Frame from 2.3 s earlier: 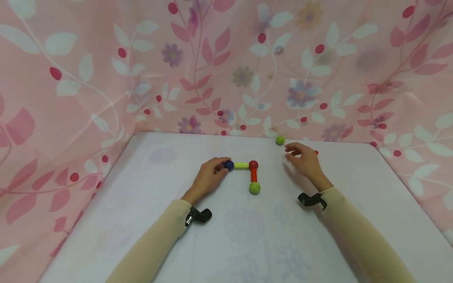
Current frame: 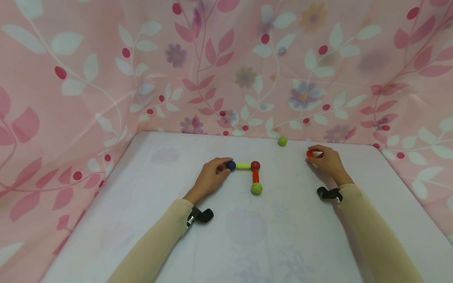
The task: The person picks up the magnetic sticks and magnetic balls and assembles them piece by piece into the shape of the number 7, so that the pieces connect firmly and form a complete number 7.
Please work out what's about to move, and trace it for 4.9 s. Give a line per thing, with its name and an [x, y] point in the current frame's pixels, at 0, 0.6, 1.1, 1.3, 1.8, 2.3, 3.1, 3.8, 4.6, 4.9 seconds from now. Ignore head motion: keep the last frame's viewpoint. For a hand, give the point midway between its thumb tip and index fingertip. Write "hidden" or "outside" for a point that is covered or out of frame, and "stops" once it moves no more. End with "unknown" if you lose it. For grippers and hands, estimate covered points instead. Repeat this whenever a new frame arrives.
red magnetic stick: [311, 154] [309, 156] [309, 157] [309, 157] [309, 156] [306, 157] [297, 158] [290, 164] [286, 170] [284, 173]
right hand: [307, 155] [307, 156] [307, 158] [307, 158] [307, 158] [305, 157] [296, 157] [288, 164] [283, 171] [283, 174]

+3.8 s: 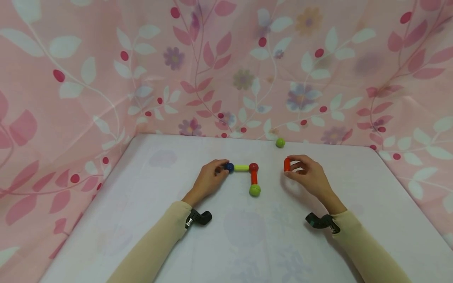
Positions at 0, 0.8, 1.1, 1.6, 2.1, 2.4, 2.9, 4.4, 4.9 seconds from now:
red magnetic stick: [287, 165] [284, 171] [282, 174] [279, 178] [273, 184] [270, 188] [267, 190] [259, 201] [257, 202]
right hand: [286, 166] [281, 172] [280, 175] [278, 179] [271, 185] [268, 190] [266, 192] [257, 203] [256, 204]

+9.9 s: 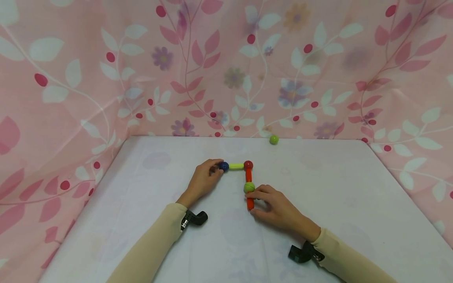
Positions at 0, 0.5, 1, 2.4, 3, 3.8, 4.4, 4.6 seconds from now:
right hand: [247, 206] [247, 204] [248, 205] [245, 204] [252, 196] [275, 155] [277, 142] [277, 139]

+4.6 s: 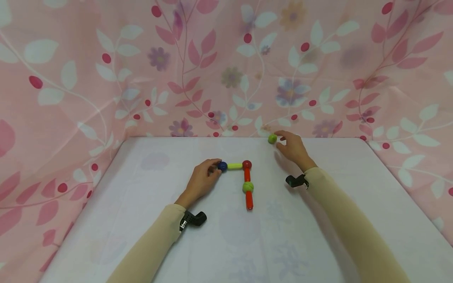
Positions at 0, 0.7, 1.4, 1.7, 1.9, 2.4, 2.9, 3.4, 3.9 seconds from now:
green magnetic ball: [273, 139] [272, 139] [273, 144] [272, 145] [272, 146] [272, 147] [273, 148] [272, 149] [269, 150]
right hand: [275, 138] [275, 138] [270, 143] [268, 144] [269, 145] [271, 146] [272, 148] stops

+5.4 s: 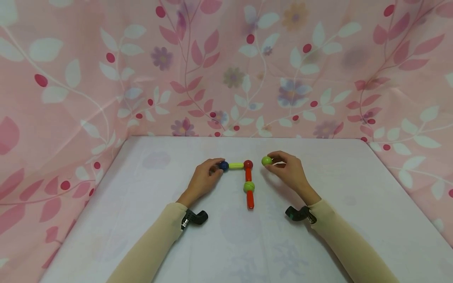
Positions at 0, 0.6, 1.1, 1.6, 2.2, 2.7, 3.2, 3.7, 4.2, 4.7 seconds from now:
green magnetic ball: [267, 161] [266, 169] [263, 175] [264, 182] [263, 187] [261, 194] [258, 199] [256, 203] [255, 208] [251, 215]
right hand: [266, 162] [265, 170] [262, 176] [263, 184] [262, 189] [259, 195] [257, 202] [255, 206] [254, 211] [250, 217]

